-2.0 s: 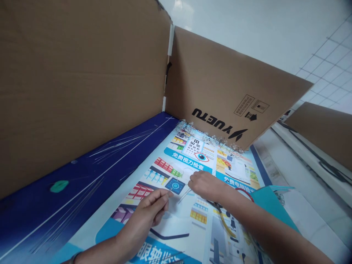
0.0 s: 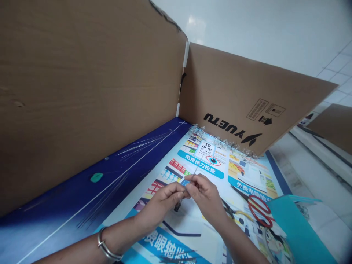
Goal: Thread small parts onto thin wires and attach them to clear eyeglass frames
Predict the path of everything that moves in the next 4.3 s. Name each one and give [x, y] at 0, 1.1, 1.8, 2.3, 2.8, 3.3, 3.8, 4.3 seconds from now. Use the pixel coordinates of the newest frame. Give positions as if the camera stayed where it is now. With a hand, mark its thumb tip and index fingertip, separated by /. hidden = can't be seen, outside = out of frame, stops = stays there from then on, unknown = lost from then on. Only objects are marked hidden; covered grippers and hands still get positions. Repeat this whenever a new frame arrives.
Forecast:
thin metal wire: [188, 186] [188, 194] [189, 194] [188, 196] stops
left hand: [184, 192]/[186, 197] [186, 196]/[186, 201] [189, 202]/[190, 206] [187, 203]/[181, 211] [187, 201]/[184, 209] [187, 200]/[184, 207] [186, 202]/[184, 207] [186, 201]/[181, 207]
right hand: [190, 185]/[187, 181] [189, 195]/[186, 194] [189, 197]/[186, 196] [187, 200]/[186, 200] [188, 200]/[184, 198] [187, 202]/[184, 198] [189, 198]/[185, 200] [187, 200]/[185, 201]

